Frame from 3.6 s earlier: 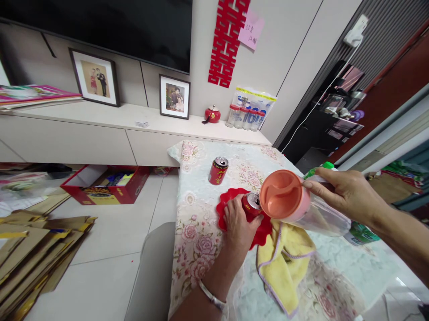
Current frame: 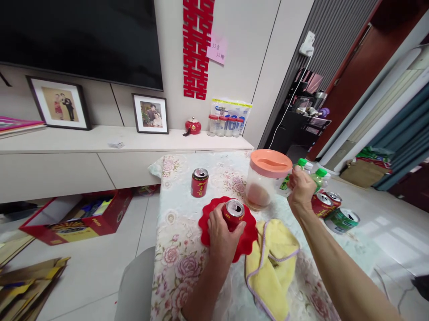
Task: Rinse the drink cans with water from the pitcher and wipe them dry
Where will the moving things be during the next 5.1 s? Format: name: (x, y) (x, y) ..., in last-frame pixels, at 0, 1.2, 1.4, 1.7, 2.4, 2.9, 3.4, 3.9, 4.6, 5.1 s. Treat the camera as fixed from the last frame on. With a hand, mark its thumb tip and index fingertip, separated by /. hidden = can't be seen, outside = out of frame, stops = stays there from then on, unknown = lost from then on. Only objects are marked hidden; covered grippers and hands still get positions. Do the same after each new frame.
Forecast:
red drink can: (233, 215) (232, 216) (233, 215) (235, 215) (248, 227) (247, 225) (251, 228) (248, 225) (259, 236) (252, 228)
yellow cloth with purple trim: (271, 265) (269, 273) (271, 271) (298, 266) (280, 248) (305, 247) (286, 262) (275, 269) (287, 268) (274, 271)
left hand: (237, 220)/(226, 205) (238, 222)/(226, 204) (239, 222)/(228, 204) (242, 224)/(229, 202) (258, 234)/(244, 212) (255, 234)/(240, 210) (261, 231)/(245, 212) (253, 231)/(243, 212) (270, 246)/(255, 218) (266, 240)/(247, 214)
right hand: (296, 164)/(296, 179) (267, 247)/(263, 219) (278, 248)/(263, 226) (298, 241)/(282, 218) (283, 232)/(273, 220) (317, 225)/(311, 218) (295, 235)/(284, 225) (271, 245)/(265, 242) (281, 221)/(272, 216) (265, 225)/(256, 224)

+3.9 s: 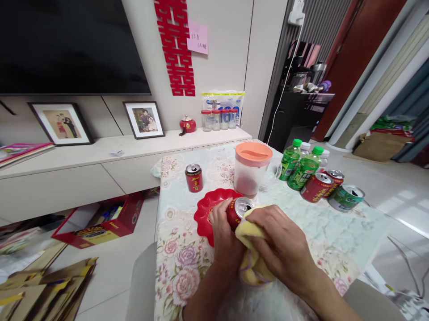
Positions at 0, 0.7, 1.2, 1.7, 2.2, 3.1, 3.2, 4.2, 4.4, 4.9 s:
red drink can: (238, 212) (249, 222) (243, 215) (244, 217) (245, 214) (248, 217) (251, 220) (247, 215) (246, 214) (240, 210)
yellow cloth with purple trim: (253, 251) (271, 249) (264, 254) (265, 255) (264, 254) (265, 251) (266, 254) (264, 250) stops
left hand: (244, 217)/(232, 201) (261, 230)/(244, 206) (256, 225)/(238, 202) (260, 229)/(242, 204) (256, 227)/(239, 203) (262, 231)/(240, 202) (267, 238)/(242, 203) unknown
right hand: (253, 229)/(247, 226) (269, 205)/(259, 201) (256, 211)/(248, 211) (261, 210)/(254, 193) (255, 203)/(245, 206) (268, 209)/(264, 205) (265, 202)/(262, 201) (264, 213)/(261, 203) (264, 205)/(258, 200) (259, 207)/(253, 202)

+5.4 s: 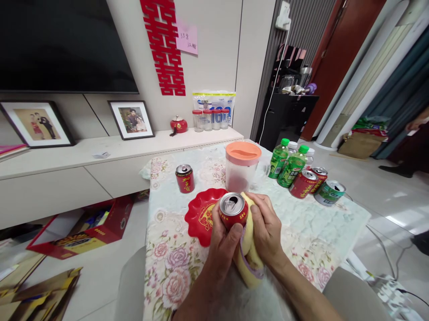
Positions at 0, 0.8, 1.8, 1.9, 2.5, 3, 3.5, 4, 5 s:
red drink can: (233, 211) (228, 211) (227, 210) (228, 210) (221, 207) (225, 208) (228, 207) (224, 205) hidden
left hand: (238, 221)/(225, 201) (239, 219)/(221, 201) (235, 215)/(221, 197) (238, 217)/(224, 199) (222, 214)/(211, 197) (232, 214)/(220, 198) (229, 214)/(220, 196) (227, 211)/(222, 199) unknown
right hand: (253, 205)/(243, 194) (250, 209)/(244, 198) (246, 207)/(238, 199) (248, 212)/(243, 197) (242, 206)/(231, 199) (243, 212)/(237, 198) (245, 213)/(239, 201) (243, 212)/(237, 198) (247, 210)/(243, 197)

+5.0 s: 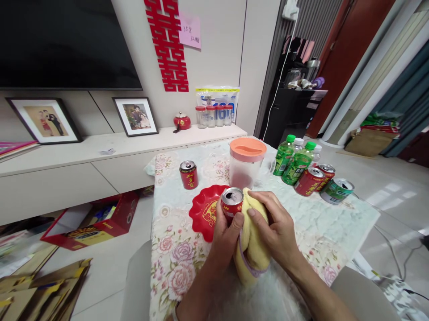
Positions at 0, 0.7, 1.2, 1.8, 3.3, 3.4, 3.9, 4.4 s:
right hand: (252, 207)/(248, 194) (254, 205)/(248, 197) (247, 205)/(238, 200) (253, 207)/(246, 190) (247, 204)/(238, 199) (246, 205)/(237, 200) (252, 209)/(245, 193) (249, 203)/(240, 199)

